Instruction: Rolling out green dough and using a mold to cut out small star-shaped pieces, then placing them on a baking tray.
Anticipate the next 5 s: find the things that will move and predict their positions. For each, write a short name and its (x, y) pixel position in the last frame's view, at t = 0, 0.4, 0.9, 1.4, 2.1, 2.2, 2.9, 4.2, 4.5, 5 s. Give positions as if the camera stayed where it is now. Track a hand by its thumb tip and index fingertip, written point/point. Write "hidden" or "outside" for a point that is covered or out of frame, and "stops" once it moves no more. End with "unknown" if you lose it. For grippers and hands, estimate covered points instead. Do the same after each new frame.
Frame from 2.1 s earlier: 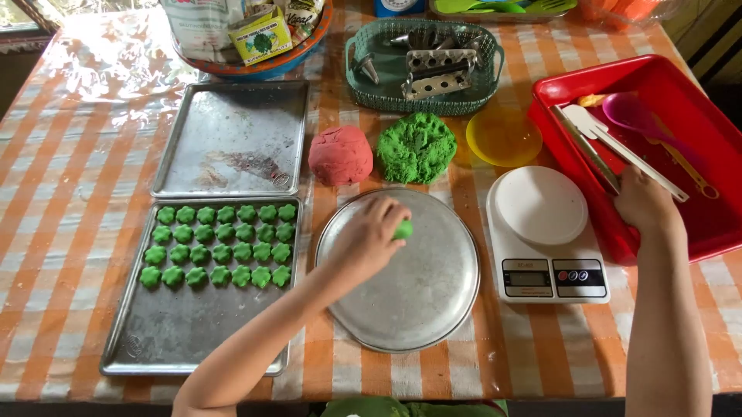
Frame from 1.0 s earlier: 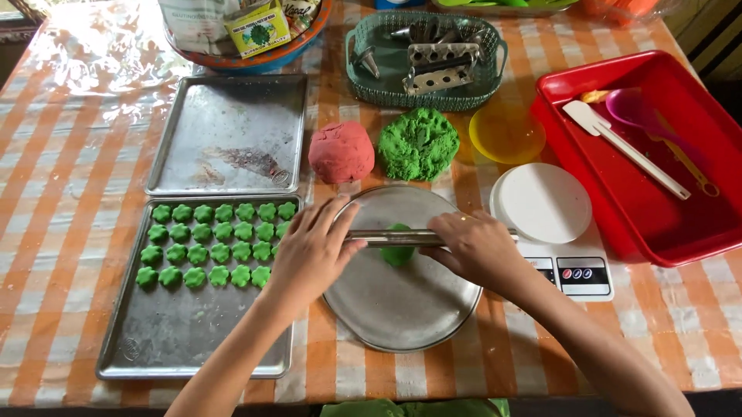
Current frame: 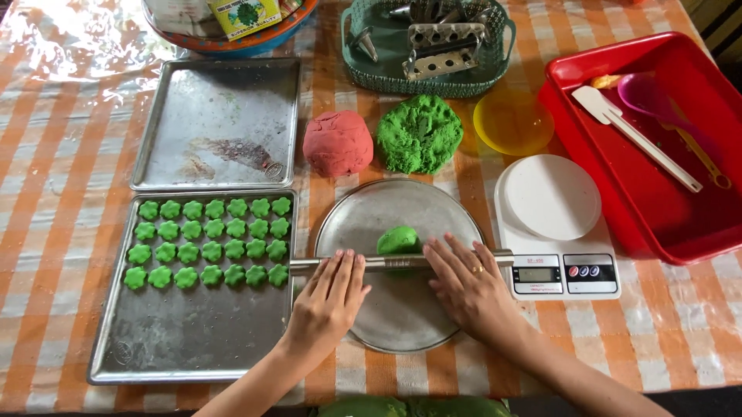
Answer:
steel rolling pin: (400, 263) (398, 232) (397, 206) (396, 209) (400, 247) (402, 263) (401, 277) (395, 214) (395, 230) (401, 260)
small piece of green dough: (399, 248) (398, 234) (397, 220) (396, 224) (399, 237) (399, 249) stops
round steel plate: (401, 265) (399, 253) (398, 250) (396, 253) (398, 260) (399, 272) (400, 279) (400, 268) (399, 269) (402, 274)
left hand: (365, 283)/(362, 260) (388, 233)/(365, 210) (374, 188)/(360, 208) (364, 185)/(354, 195) (387, 277)/(357, 228) (392, 303)/(358, 246) (397, 324)/(359, 273) (363, 178)/(355, 153) (370, 217)/(362, 184) (388, 312)/(362, 244)
right hand: (435, 283)/(426, 250) (414, 224)/(414, 196) (412, 180)/(416, 180) (423, 189)/(433, 194) (428, 263)/(430, 226) (429, 284)/(431, 242) (418, 302)/(425, 252) (401, 167)/(412, 131) (406, 213)/(414, 177) (415, 290)/(429, 237)

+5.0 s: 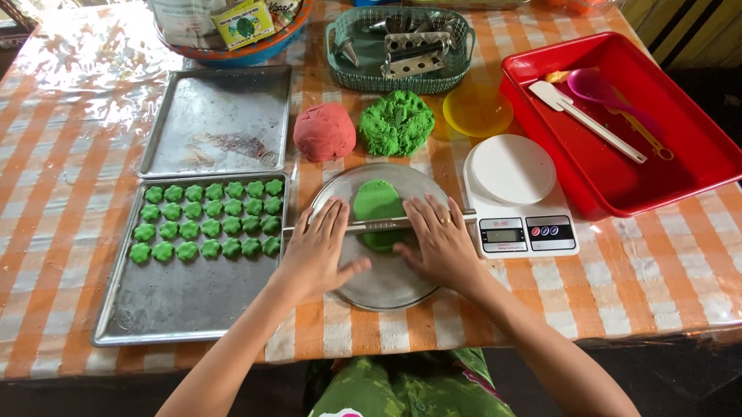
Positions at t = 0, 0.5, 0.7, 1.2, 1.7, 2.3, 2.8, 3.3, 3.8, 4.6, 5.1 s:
steel rolling pin: (380, 225) (384, 249) (384, 254) (378, 225) (376, 203) (378, 180) (379, 173) (379, 173) (379, 186) (379, 216) (379, 231)
left hand: (370, 270)/(346, 212) (367, 312)/(353, 249) (368, 314)/(350, 255) (384, 244)/(352, 200) (367, 184)/(351, 180) (352, 144)/(338, 170) (351, 123)/(339, 134) (361, 141)/(357, 133) (364, 185)/(353, 167) (372, 295)/(353, 214) (364, 312)/(355, 228)
right hand: (394, 251)/(405, 205) (412, 306)/(412, 249) (407, 298)/(410, 245) (395, 217)/(394, 188) (388, 184)/(397, 175) (394, 144)/(409, 161) (405, 112)/(420, 128) (403, 118)/(417, 134) (405, 153)/(418, 161) (395, 260)/(405, 197) (418, 295)/(403, 219)

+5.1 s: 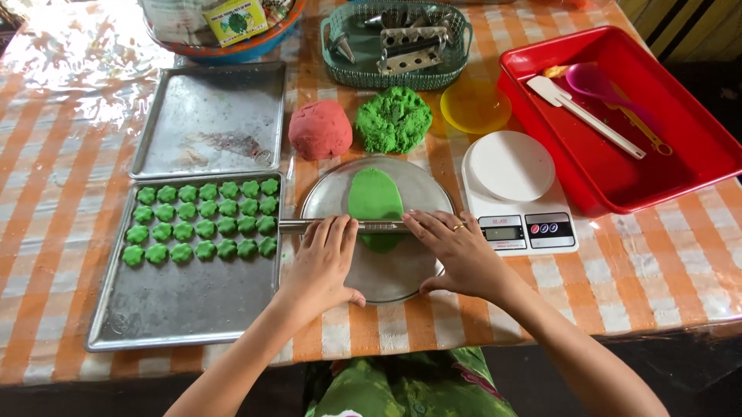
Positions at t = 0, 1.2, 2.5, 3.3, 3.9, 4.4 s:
steel rolling pin: (378, 226) (375, 224) (372, 175) (374, 198) (379, 226) (383, 247)
left hand: (364, 308)/(353, 224) (382, 249)/(347, 199) (352, 128)/(332, 149) (350, 182)/(344, 186) (381, 302)/(356, 217) (377, 297)/(361, 253)
right hand: (418, 291)/(403, 214) (391, 226)/(401, 190) (396, 114)/(413, 121) (402, 172)/(415, 170) (410, 244)/(417, 205) (449, 256)/(424, 235)

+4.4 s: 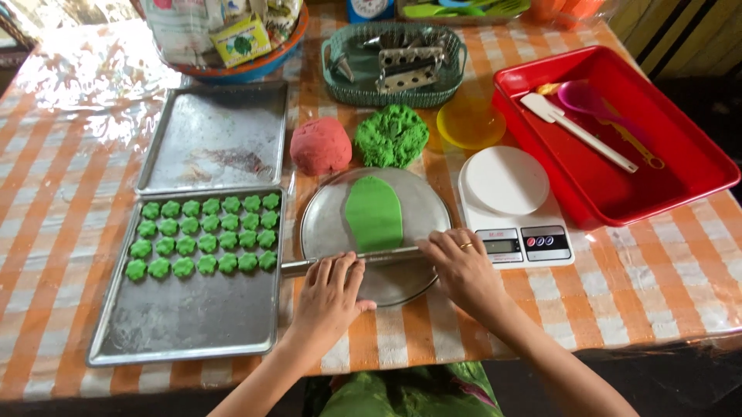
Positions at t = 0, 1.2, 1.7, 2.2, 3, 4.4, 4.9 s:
steel rolling pin: (380, 256) (557, 141) (572, 178) stops
metal mold with black handle: (404, 76) (404, 76) (404, 76) (402, 50) (373, 211) (376, 225) (377, 225)
left hand: (375, 306)/(359, 262) (390, 228)/(376, 181) (363, 312)/(359, 277) (354, 301)/(360, 281) (356, 300)/(357, 277) (396, 171)/(415, 162) (398, 180)/(410, 173)
right hand: (446, 264)/(420, 243) (588, 172)/(586, 172) (419, 53)/(423, 41) (418, 33)/(417, 28) (369, 194)/(367, 192) (389, 257)/(390, 205) (389, 213)/(402, 202)

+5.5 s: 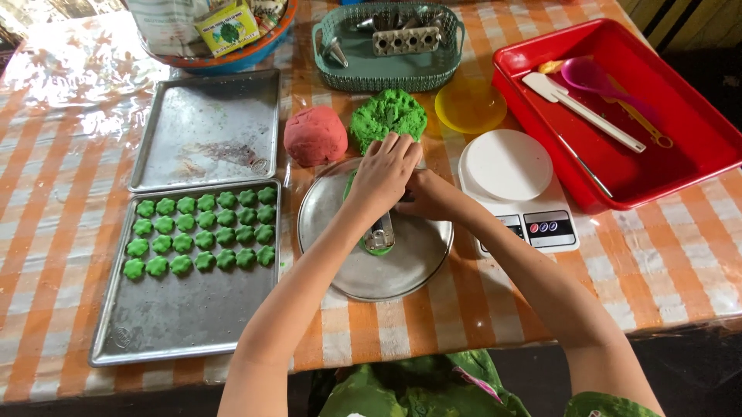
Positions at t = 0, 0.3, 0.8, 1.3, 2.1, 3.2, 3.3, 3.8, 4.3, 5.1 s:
left hand: (396, 171)/(411, 165) (394, 173)/(416, 156) (391, 172)/(413, 162) (396, 178)/(411, 169) (394, 177)/(410, 170) (400, 185)/(395, 199) (402, 182)/(394, 198) (390, 187)/(395, 197) (404, 178)/(408, 185) (360, 157)/(373, 139)
right hand: (395, 207)/(396, 194) (407, 172)/(415, 166) (385, 215)/(380, 180) (380, 215)/(378, 176) (393, 194)/(390, 166) (366, 156)/(358, 155) (346, 157)/(334, 157) (368, 17)/(349, 4) (395, 116)/(377, 119) (395, 219)/(374, 224)

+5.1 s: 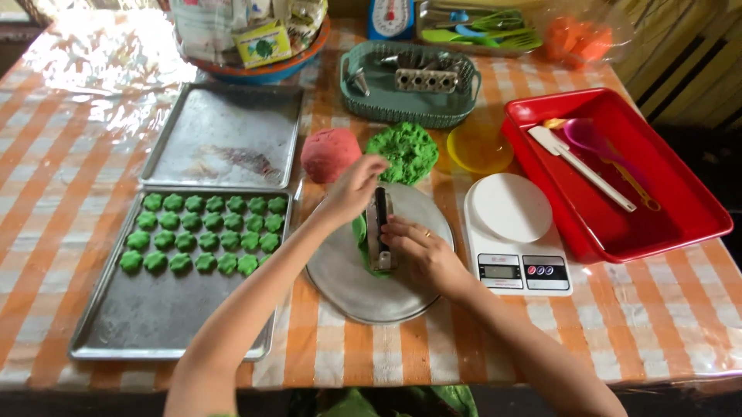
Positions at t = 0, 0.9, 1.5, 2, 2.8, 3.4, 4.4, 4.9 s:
small piece of green dough: (362, 235) (362, 240) (406, 309) (412, 119) (400, 157) hidden hidden hidden
left hand: (375, 178)/(390, 163) (342, 239)/(349, 223) (388, 303)/(408, 304) (407, 107)/(419, 94) (370, 241)/(354, 201) (411, 196)/(416, 174) (409, 199)/(417, 181) (408, 199)/(418, 181)
right hand: (406, 241)/(385, 244) (404, 242)/(384, 247) (412, 238)/(386, 249) (419, 247)/(388, 246) (399, 240)/(387, 224) (392, 203)/(396, 193) (394, 210)/(402, 207) (392, 221)/(402, 210)

